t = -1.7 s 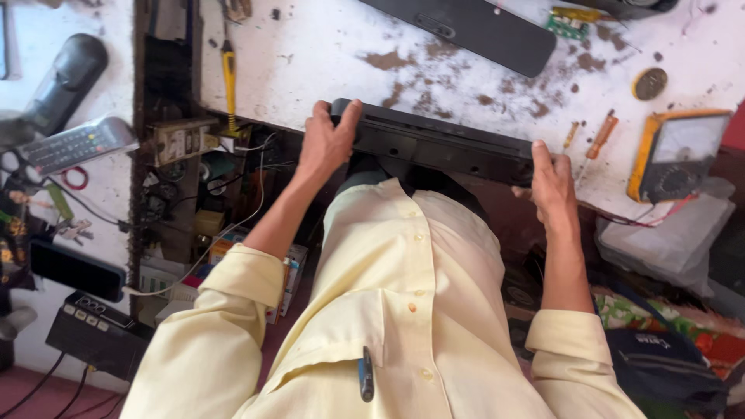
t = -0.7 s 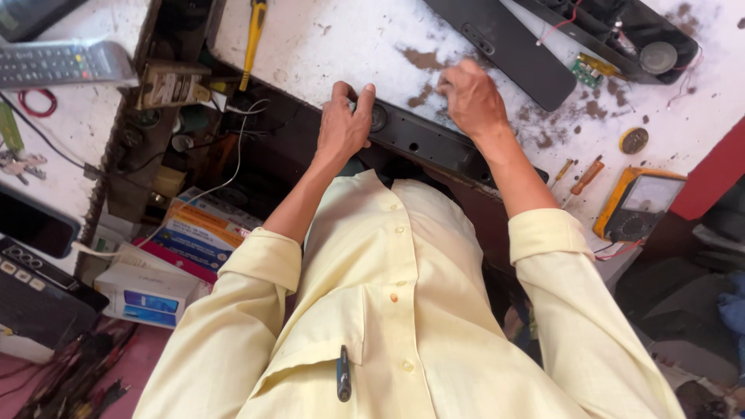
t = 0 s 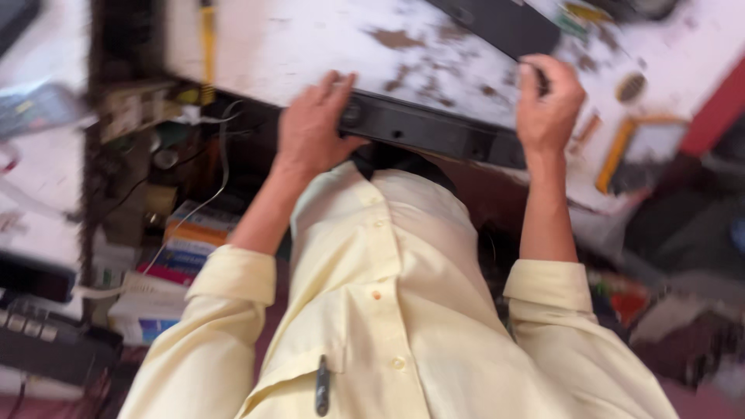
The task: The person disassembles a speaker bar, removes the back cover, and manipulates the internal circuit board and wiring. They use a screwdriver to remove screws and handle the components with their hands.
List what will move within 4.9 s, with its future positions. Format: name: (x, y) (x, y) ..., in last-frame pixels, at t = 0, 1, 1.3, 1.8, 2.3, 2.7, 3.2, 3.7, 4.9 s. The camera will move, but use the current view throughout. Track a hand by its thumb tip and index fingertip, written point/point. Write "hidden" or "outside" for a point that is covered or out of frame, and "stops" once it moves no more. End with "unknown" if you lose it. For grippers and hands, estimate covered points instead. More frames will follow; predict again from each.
black speaker bar: (426, 130) (448, 126) (443, 127) stops
orange-handled screwdriver: (584, 134) (585, 137) (622, 147) (555, 155) (523, 148) (590, 165) (580, 162) (567, 155) (559, 147)
left hand: (363, 142)/(352, 71) (419, 151)/(444, 104) (414, 149)/(439, 101) stops
right hand: (528, 68)/(530, 62) (570, 149)/(584, 148) (595, 148)/(601, 146) (537, 149)/(550, 140) (502, 144)/(520, 135) (560, 148)/(565, 149) (556, 146)/(562, 149) (547, 145)/(562, 137) (541, 146)/(557, 137)

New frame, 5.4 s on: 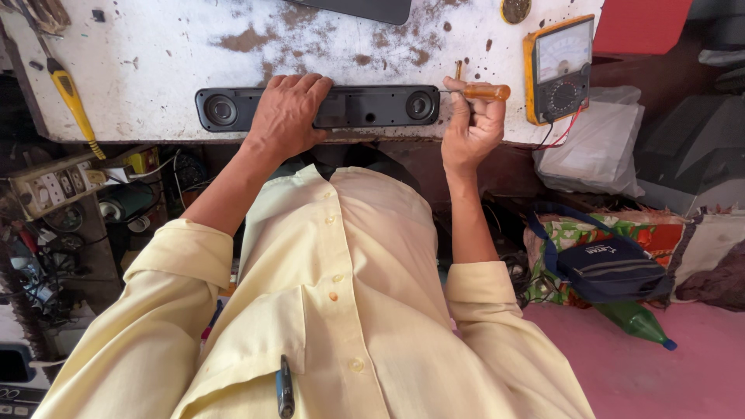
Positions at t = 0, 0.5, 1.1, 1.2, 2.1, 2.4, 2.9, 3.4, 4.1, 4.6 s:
black speaker bar: (319, 107) (319, 106) (319, 106) (318, 107) (324, 100) (307, 109) (266, 39) stops
orange-handled screwdriver: (478, 91) (457, 95) (462, 89) (466, 84) (530, 100) (502, 125) (470, 203) (493, 222) hidden hidden
left hand: (322, 135)/(325, 80) (323, 134)/(327, 80) (323, 133)/(327, 79) (322, 133)/(326, 80) (325, 127)/(327, 78) (331, 140)/(323, 91) (398, 189)/(410, 181) (461, 236)/(490, 201) (395, 214)/(402, 178) (387, 177)/(386, 157)
right hand: (457, 94)/(468, 86) (435, 89)/(444, 89) (440, 86)/(443, 80) (445, 87)/(448, 78) (491, 102)/(497, 98) (477, 120)/(481, 119) (465, 215)/(464, 196) (495, 235)/(492, 224) (515, 263)/(519, 254) (534, 229)/(536, 225)

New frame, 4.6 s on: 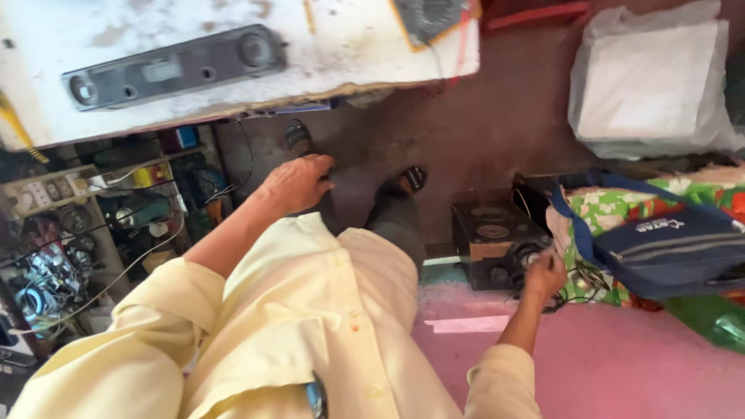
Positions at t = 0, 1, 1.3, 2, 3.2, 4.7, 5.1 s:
black speaker bar: (172, 69) (172, 69) (204, 82) (199, 84) (212, 89) stops
orange-handled screwdriver: hidden (309, 31) (311, 31) (328, 41) (323, 43) (324, 51) (332, 42)
left hand: (330, 185)/(330, 166) (215, 114)/(216, 99) (212, 108)/(213, 93) (213, 104)/(213, 90) (268, 91)/(265, 61) (263, 88)/(260, 61) (259, 89)/(256, 64)
right hand: (539, 233)/(543, 228) (299, 38)/outside (292, 45)/(296, 27) (314, 47)/(312, 30) (304, 54)/(303, 37) (307, 56)/(304, 43) (320, 52)/(315, 36)

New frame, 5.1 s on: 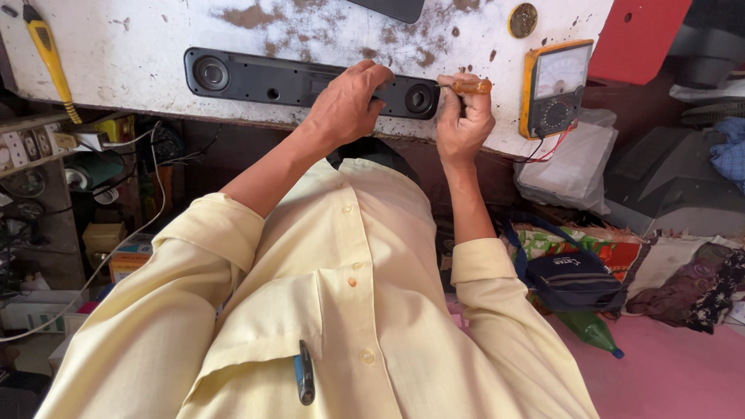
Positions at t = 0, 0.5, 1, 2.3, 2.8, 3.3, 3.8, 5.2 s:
black speaker bar: (312, 85) (311, 84) (315, 85) (329, 62) (332, 56) (333, 40) (310, 68) (292, 102)
orange-handled screwdriver: (467, 86) (477, 91) (519, 86) (481, 50) stops
left hand: (378, 105)/(386, 81) (378, 105)/(385, 81) (346, 112)/(329, 50) (226, 76)/(229, 12) (233, 76)/(236, 16) (240, 71)/outside (202, 33)/(195, 33) (175, 80)/(189, 101)
right hand: (449, 89)/(457, 77) (456, 91)/(469, 80) (486, 92)/(503, 78) (415, 94)/(433, 46) (424, 93)/(434, 49) (430, 70)/(452, 15) (430, 66)/(428, 55) (386, 10)/(393, 6)

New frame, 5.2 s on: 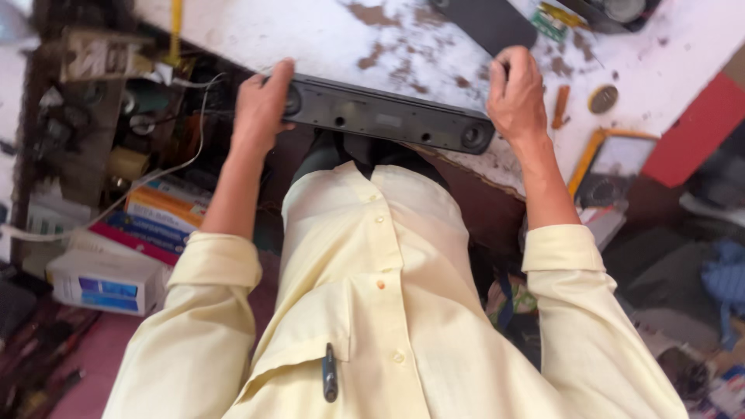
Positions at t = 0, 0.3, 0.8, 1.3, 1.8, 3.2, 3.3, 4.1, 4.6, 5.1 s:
black speaker bar: (380, 114) (359, 117) (358, 120) (399, 120) (402, 106) (405, 103) (402, 104) stops
orange-handled screwdriver: (560, 114) (560, 114) (560, 114) (560, 114) (560, 114) (560, 114) (560, 114) (560, 114) (549, 120) (547, 124)
left hand: (288, 63)/(285, 84) (274, 72)/(277, 90) (271, 71)/(274, 89) (327, 48)/(310, 56) (321, 70)/(319, 43) (325, 51)/(314, 41) (319, 50)/(311, 48) (344, 101)/(328, 62) (367, 119)/(371, 78) (363, 121)/(368, 85)
right hand: (494, 63)/(501, 61) (330, 25)/(335, 20) (377, 22)/(381, 20) (490, 140)/(502, 133) (489, 151)/(509, 132) (502, 137)/(505, 124) (507, 130)/(507, 123) (534, 133)/(548, 126) (538, 127)/(554, 125) (516, 146)/(520, 147)

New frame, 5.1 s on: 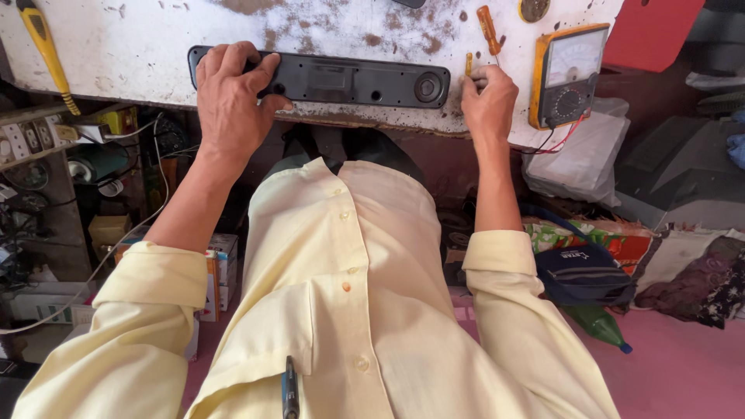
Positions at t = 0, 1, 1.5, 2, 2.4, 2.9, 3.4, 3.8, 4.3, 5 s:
black speaker bar: (320, 78) (318, 80) (326, 79) (337, 84) (331, 80) (329, 75) (327, 75) (331, 75) (338, 74) (345, 83)
small thin yellow screwdriver: (468, 70) (450, 87) (448, 80) (422, 96) (400, 111) (376, 113) (375, 111) (378, 129) (376, 121) (373, 112)
left hand: (286, 104)/(273, 63) (209, 35)/(183, 51) (217, 92)/(183, 50) (230, 110)/(234, 54) (294, 112)/(286, 48) (310, 104)/(309, 44) (310, 104)/(308, 45) (316, 103)/(321, 45) (341, 101)/(354, 48) (358, 112)/(363, 56)
right hand: (465, 77)/(471, 77) (446, 72)/(442, 98) (431, 96)/(455, 67) (436, 108)/(458, 90) (422, 106)/(410, 105) (386, 106)/(386, 99) (387, 106)/(387, 99) (382, 114)/(387, 115) (385, 102)/(391, 112) (382, 114)/(383, 113)

